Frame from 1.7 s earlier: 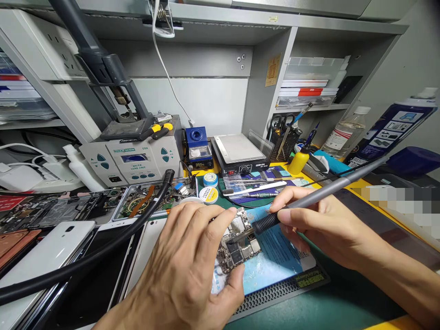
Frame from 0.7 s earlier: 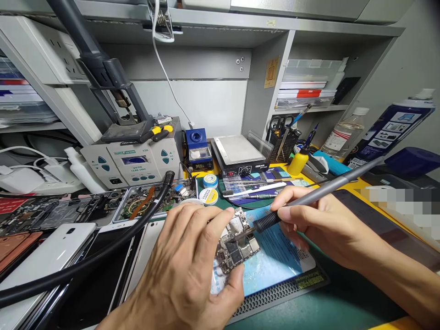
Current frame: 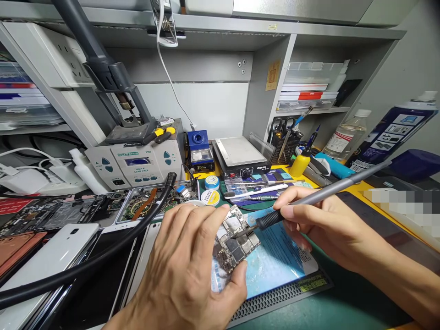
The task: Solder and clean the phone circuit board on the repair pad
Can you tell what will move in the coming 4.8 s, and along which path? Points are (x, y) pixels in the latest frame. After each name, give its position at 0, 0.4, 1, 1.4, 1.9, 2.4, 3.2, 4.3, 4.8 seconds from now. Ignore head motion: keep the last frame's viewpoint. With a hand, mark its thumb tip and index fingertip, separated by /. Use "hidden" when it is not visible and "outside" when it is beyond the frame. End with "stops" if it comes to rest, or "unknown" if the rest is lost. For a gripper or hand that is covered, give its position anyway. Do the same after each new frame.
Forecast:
gray soldering iron: (297, 204) (295, 207) (296, 211) (296, 208) (297, 208) (299, 209) (316, 207) (317, 207) (322, 213)
left hand: (231, 251)/(228, 210) (233, 251)/(230, 211) (232, 251)/(231, 211) (233, 250)/(231, 212) (233, 252)/(230, 213) (233, 250)/(231, 212) (231, 253)/(239, 221) (231, 255)/(242, 225) (231, 250)/(247, 240)
right hand: (280, 210)/(280, 212) (277, 214)/(277, 218) (278, 218)/(279, 222) (278, 217)/(278, 218) (281, 217)/(278, 217) (283, 218)/(282, 219) (295, 215)/(294, 215) (295, 215)/(294, 216) (296, 224)/(296, 224)

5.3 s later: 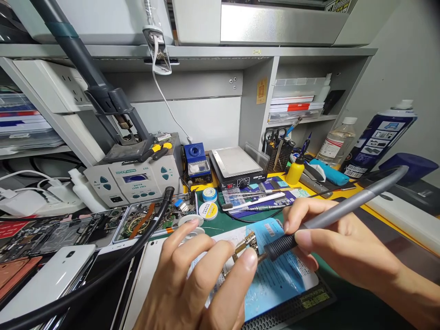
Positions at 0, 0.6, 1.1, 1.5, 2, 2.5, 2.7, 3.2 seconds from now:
phone circuit board: (238, 254) (237, 254) (235, 251) (228, 257) (220, 258) (219, 251) (220, 250) (226, 267)
gray soldering iron: (315, 224) (314, 226) (316, 226) (320, 205) hidden hidden hidden hidden
left hand: (229, 267)/(237, 264) (233, 266)/(236, 262) (232, 273)/(238, 256) (221, 266)/(220, 224) (209, 270)/(203, 217) (205, 264)/(203, 213) (208, 264)/(208, 213) (217, 278)/(220, 227)
right hand: (293, 235)/(292, 233) (292, 236)/(289, 235) (290, 237)/(290, 236) (296, 202)/(301, 212) (261, 154)/(254, 162) (160, 129)/(167, 129) (153, 133)/(163, 134) unknown

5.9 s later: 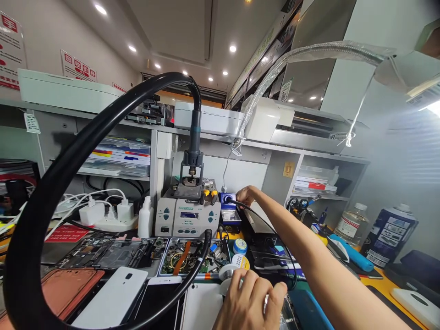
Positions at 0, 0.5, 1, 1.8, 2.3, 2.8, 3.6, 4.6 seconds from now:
phone circuit board: (285, 314) (286, 312) outside (265, 281) (293, 320) outside (291, 326) (293, 326)
gold-handled precision knife: hidden hidden hidden hidden hidden (327, 251) hidden (321, 299)
left hand: (275, 296)/(284, 287) (277, 293)/(284, 286) outside/(289, 292) (266, 299)/(255, 249) outside/(286, 279) outside/(291, 295) outside/(286, 288) outside/(284, 287)

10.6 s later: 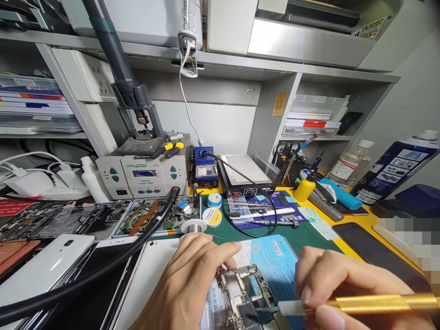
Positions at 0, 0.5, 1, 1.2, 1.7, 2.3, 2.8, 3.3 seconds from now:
phone circuit board: (244, 298) (242, 299) (238, 290) (244, 291) (247, 298) (252, 296) (256, 295) (253, 293)
gold-handled precision knife: hidden hidden (312, 279) (301, 278) (290, 292) (299, 288) (303, 289) (320, 286)
left hand: (216, 275)/(240, 249) (242, 310)/(240, 247) (250, 308)/(232, 238) (250, 317)/(236, 241) outside/(248, 250) (234, 290)/(246, 238) (261, 310)/(252, 227) (259, 317)/(237, 221)

